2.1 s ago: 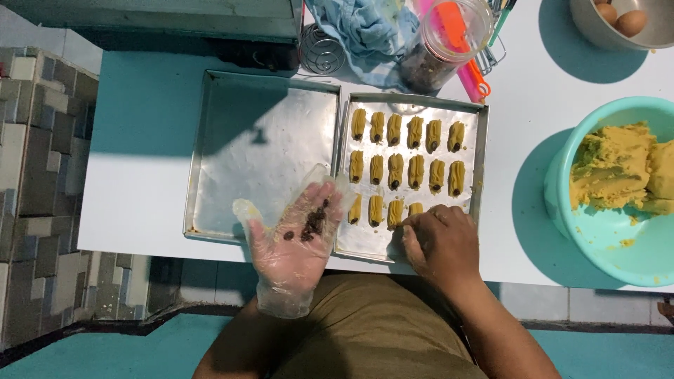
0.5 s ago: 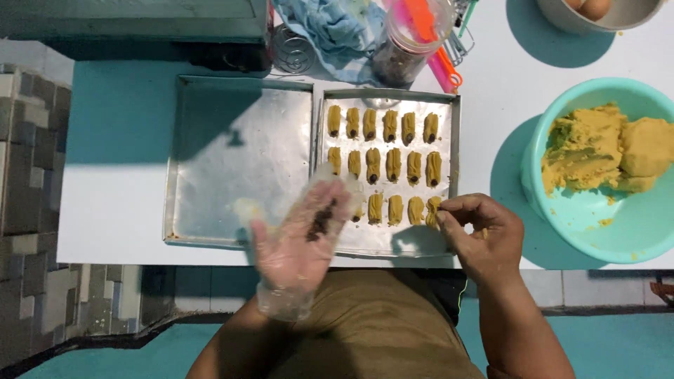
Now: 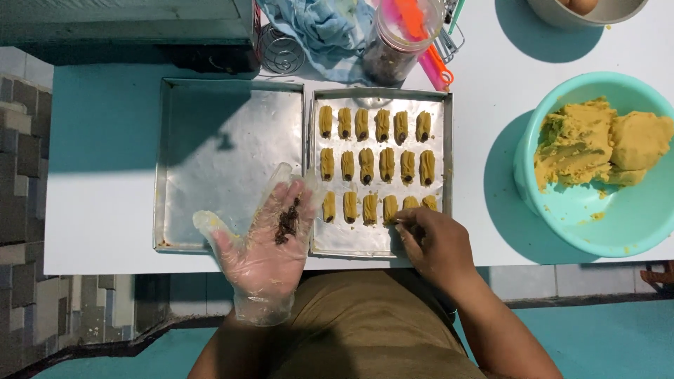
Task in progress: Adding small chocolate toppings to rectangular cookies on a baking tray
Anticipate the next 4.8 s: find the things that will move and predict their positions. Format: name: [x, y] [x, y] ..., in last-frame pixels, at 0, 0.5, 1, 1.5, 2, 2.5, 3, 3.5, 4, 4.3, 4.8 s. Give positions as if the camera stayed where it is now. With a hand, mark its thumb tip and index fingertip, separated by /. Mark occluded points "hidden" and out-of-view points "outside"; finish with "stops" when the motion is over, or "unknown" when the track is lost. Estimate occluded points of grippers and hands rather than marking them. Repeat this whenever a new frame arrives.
handful of chocolate chips: [288, 223] [285, 222] [285, 223] [323, 228] [356, 242] [358, 242] [357, 247] [353, 251] [355, 252] [341, 242] [308, 227]
single chocolate chip: hidden hidden hidden hidden hidden hidden hidden hidden [363, 231] [415, 221] [413, 222]
left hand: [213, 232]/[282, 185] [212, 230]/[279, 185] [213, 232]/[280, 186] [245, 228]/[323, 183] [283, 231]/[357, 201] [290, 227]/[360, 199] [293, 227]/[366, 202] [293, 233]/[363, 204] [292, 231]/[367, 204] [267, 233]/[347, 195] [234, 233]/[306, 192]
right hand: [404, 231]/[403, 220] [400, 229]/[408, 219] [397, 225]/[410, 219] [422, 224]/[417, 215] [389, 230]/[386, 218] [385, 238]/[380, 227] [380, 233]/[379, 223] [374, 242]/[374, 232] [374, 237]/[376, 232] [420, 220]/[419, 218] [421, 227]/[421, 220]

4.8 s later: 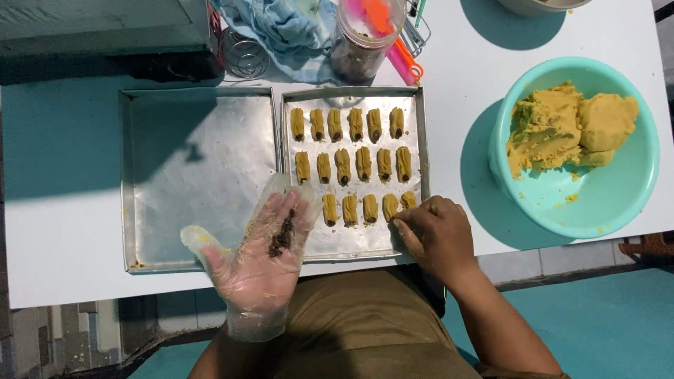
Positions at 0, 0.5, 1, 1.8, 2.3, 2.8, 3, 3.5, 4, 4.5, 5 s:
handful of chocolate chips: [282, 236] [279, 236] [282, 238] [343, 252] [339, 254] [340, 255] [328, 249] [288, 238] [286, 239] [287, 242] [297, 238]
single chocolate chip: hidden hidden hidden hidden hidden [366, 229] [402, 218] [408, 221] stops
left hand: [204, 249]/[277, 200] [202, 249]/[274, 200] [204, 251]/[280, 203] [276, 241]/[352, 210] [280, 240]/[356, 211] [279, 239]/[355, 211] [256, 241]/[334, 209] [207, 244]/[286, 197] [208, 245]/[284, 199] [210, 247]/[285, 201] [221, 237]/[298, 189]
right hand: [400, 223]/[400, 217] [397, 221]/[403, 218] [439, 210]/[426, 205] [372, 236]/[366, 223] [359, 244]/[365, 232] [376, 226]/[368, 227] [409, 215]/[405, 222] [413, 226]/[416, 224] [419, 219]/[421, 218] [425, 214]/[403, 198] [414, 214]/[400, 201]

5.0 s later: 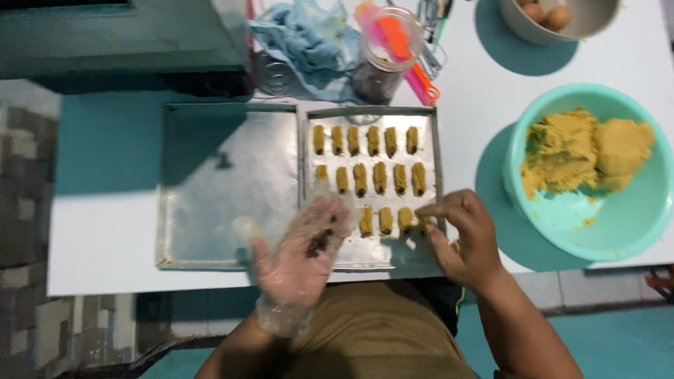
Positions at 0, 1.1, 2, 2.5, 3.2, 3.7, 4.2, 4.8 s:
handful of chocolate chips: [319, 242] hidden hidden [401, 147] hidden hidden hidden hidden
left hand: [250, 237]/[322, 197] [281, 231]/[348, 187] [278, 239]/[346, 187] [261, 239]/[333, 191] [223, 236]/[288, 188] [222, 233]/[284, 187] [252, 225]/[290, 194] [258, 209]/[282, 195]
right hand: [430, 227]/[417, 214] [341, 254]/[338, 232] [358, 223]/[355, 205] [407, 149]/[406, 134] [396, 30]/[399, 29] [407, 40]/[393, 30] [421, 170]/[424, 158] [441, 221]/[445, 225]

